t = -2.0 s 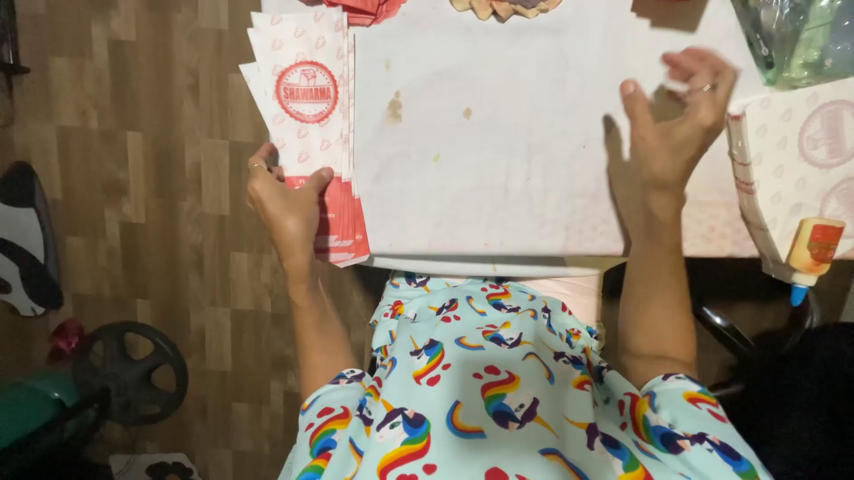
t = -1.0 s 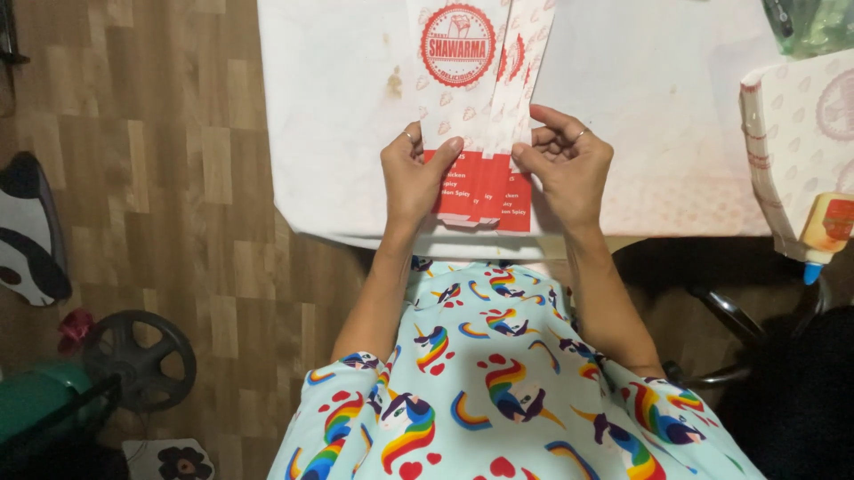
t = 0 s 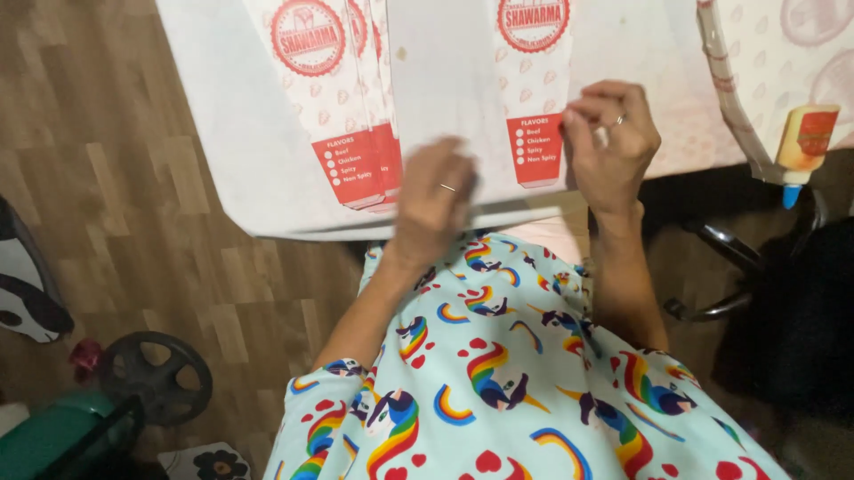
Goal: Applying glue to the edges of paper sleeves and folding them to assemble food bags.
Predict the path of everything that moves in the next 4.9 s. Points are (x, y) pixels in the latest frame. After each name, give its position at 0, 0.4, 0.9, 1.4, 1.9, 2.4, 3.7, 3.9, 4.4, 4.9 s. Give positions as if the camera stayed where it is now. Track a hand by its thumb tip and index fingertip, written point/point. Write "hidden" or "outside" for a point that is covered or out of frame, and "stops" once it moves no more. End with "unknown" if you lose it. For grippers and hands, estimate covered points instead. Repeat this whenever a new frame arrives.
red and white shawarma paper sleeve: (534, 60) (535, 67) (539, 65) (539, 65) (543, 69) (545, 73) (542, 73) (550, 73) (633, 57) (640, 58)
left hand: (465, 187)/(468, 160) (533, 186)/(532, 177) (539, 186)/(536, 177) (539, 185)/(537, 177) (539, 191)/(537, 182) (545, 190)/(537, 185) (529, 184)/(535, 182) (509, 173)/(506, 165) (352, 143)/(282, 132) (332, 144)/(310, 141)
right hand: (572, 105)/(575, 104) (553, 183)/(555, 175) (557, 179)/(559, 170) (563, 171)/(570, 159) (555, 188)/(555, 186) (557, 187)/(561, 185) (556, 162)/(568, 166) (590, 159)/(599, 161) (649, 139)/(658, 148) (594, 140)/(599, 139)

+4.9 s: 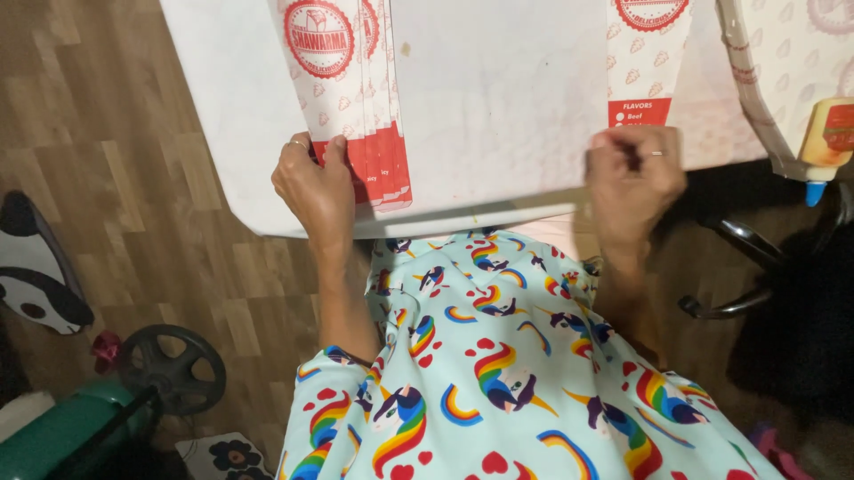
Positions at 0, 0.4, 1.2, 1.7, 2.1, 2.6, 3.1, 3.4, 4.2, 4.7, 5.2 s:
red and white shawarma paper sleeve: hidden hidden (471, 82) (489, 79) stops
left hand: (336, 143)/(315, 141) (342, 134)/(320, 118) (464, 139)/(448, 117) (561, 171)/(559, 159) (580, 179)/(572, 169) (582, 180)/(573, 150) (584, 187)/(577, 175) (581, 188)/(576, 181) (573, 176)/(571, 181) (521, 193)/(518, 181) (495, 205)/(495, 200)
right hand: (603, 138)/(608, 138) (485, 160)/(482, 154) (612, 113)/(621, 115) (637, 125)/(645, 129) (590, 176)/(594, 169) (604, 172)/(615, 149) (607, 163)/(621, 148) (604, 170)/(610, 165) (592, 174)/(600, 175) (581, 181)/(575, 178) (513, 198)/(513, 196)

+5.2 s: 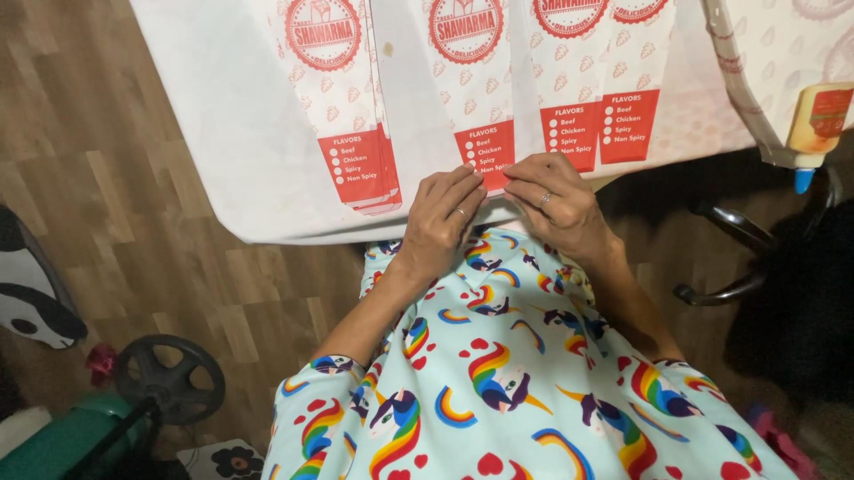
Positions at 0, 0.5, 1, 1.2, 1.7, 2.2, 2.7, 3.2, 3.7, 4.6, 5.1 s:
stack of red and white shawarma paper sleeves: (335, 76) (335, 76) (335, 76) (335, 76) (335, 76) (335, 76) (335, 76) (333, 72) (346, 72) (360, 73) (284, 93)
red and white shawarma paper sleeve: (474, 71) (506, 65) stops
left hand: (486, 196)/(486, 190) (507, 188)/(503, 184) (511, 184)/(501, 186) (513, 179)/(501, 184) (500, 175)/(501, 175) (511, 186)/(500, 155) (514, 183)/(501, 155) (372, 142)/(297, 118) (368, 136)/(338, 122) (372, 137)/(358, 132) (314, 143)/(247, 141)
right hand: (503, 188)/(504, 186) (527, 183)/(524, 182) (526, 178)/(529, 179) (524, 174)/(528, 177) (532, 170)/(531, 171) (592, 160)/(608, 147) (566, 163)/(586, 151) (494, 157)/(505, 141) (416, 126)/(416, 99) (452, 113)/(460, 111) (458, 104)/(485, 106)

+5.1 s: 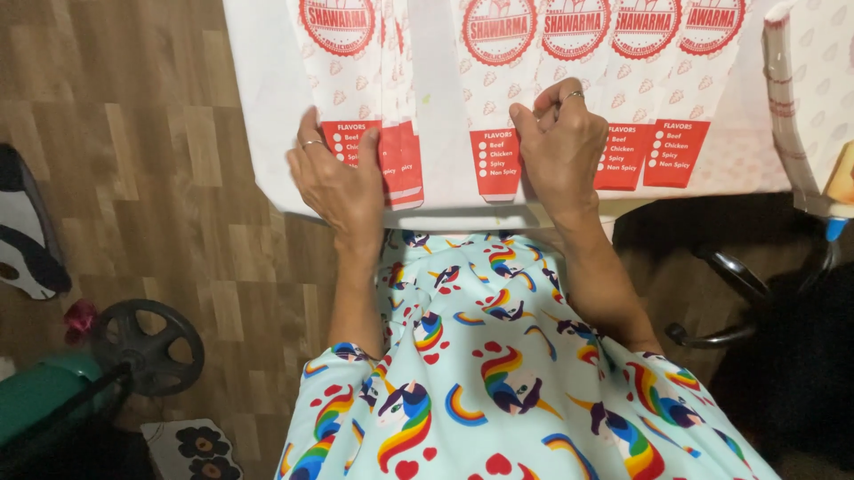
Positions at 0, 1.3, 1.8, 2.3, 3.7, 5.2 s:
stack of red and white shawarma paper sleeves: (355, 69) (365, 67) (365, 67) (365, 67) (360, 71) (329, 68)
red and white shawarma paper sleeve: (498, 76) (508, 75) (518, 75) (518, 77) (507, 78) (506, 77)
left hand: (372, 124)/(310, 110) (501, 193)/(497, 190) (509, 195)/(506, 191) (508, 194)/(502, 192) (397, 127)/(327, 102) (411, 140)/(400, 128)
right hand: (517, 108)/(544, 113) (514, 196)/(518, 189) (529, 198)/(527, 198) (528, 192)/(525, 194) (522, 180)/(515, 176) (476, 97)/(483, 86)

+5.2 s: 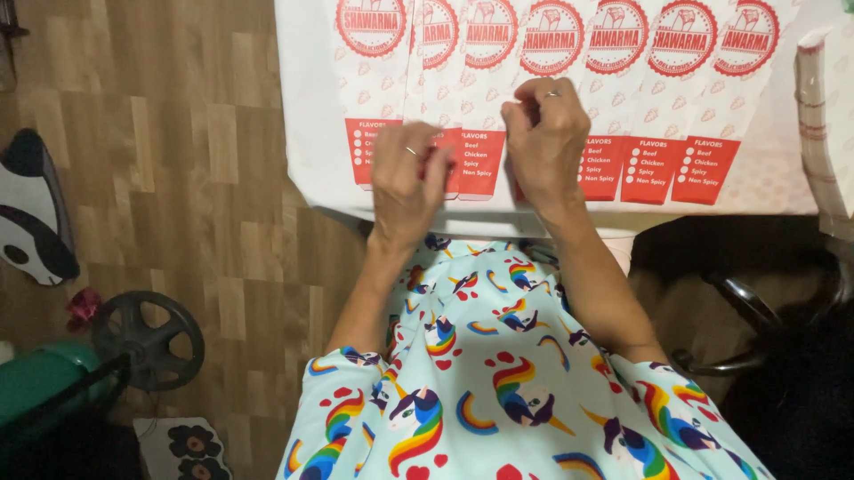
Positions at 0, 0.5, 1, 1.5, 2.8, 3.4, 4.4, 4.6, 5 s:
left hand: (450, 142)/(441, 129) (470, 206)/(471, 196) (469, 195)/(481, 182) (476, 199)/(477, 185) (488, 203)/(485, 199) (486, 196)/(483, 195) (411, 150)/(360, 110) (410, 155)/(341, 97) (395, 145)/(330, 99)
right hand: (512, 106)/(520, 96) (487, 193)/(489, 185) (495, 174)/(507, 153) (494, 164)/(501, 144) (504, 197)/(506, 203) (500, 193)/(504, 192) (443, 129)/(470, 116) (452, 124)/(464, 115) (458, 125)/(466, 120)

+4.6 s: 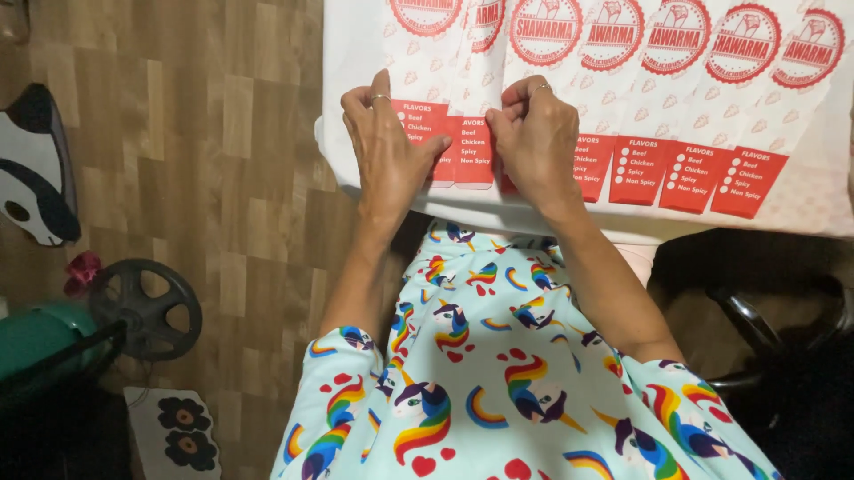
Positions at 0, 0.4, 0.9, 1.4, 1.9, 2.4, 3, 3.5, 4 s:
stack of red and white shawarma paper sleeves: (422, 48) (413, 41) (401, 49) stops
left hand: (447, 141)/(384, 73) (433, 129)/(373, 74) (466, 182)/(475, 162) (457, 187)/(467, 180) (474, 188)/(472, 180) (475, 190)/(474, 179) (476, 192)/(473, 178) (471, 191)/(469, 185) (472, 185)/(465, 183)
right hand: (495, 112)/(509, 104) (502, 113)/(512, 108) (481, 190)/(485, 178) (484, 184)/(485, 177) (490, 183)/(488, 177) (488, 180)/(490, 180) (491, 176)/(490, 174) (486, 188)/(489, 189) (486, 182)/(494, 190)

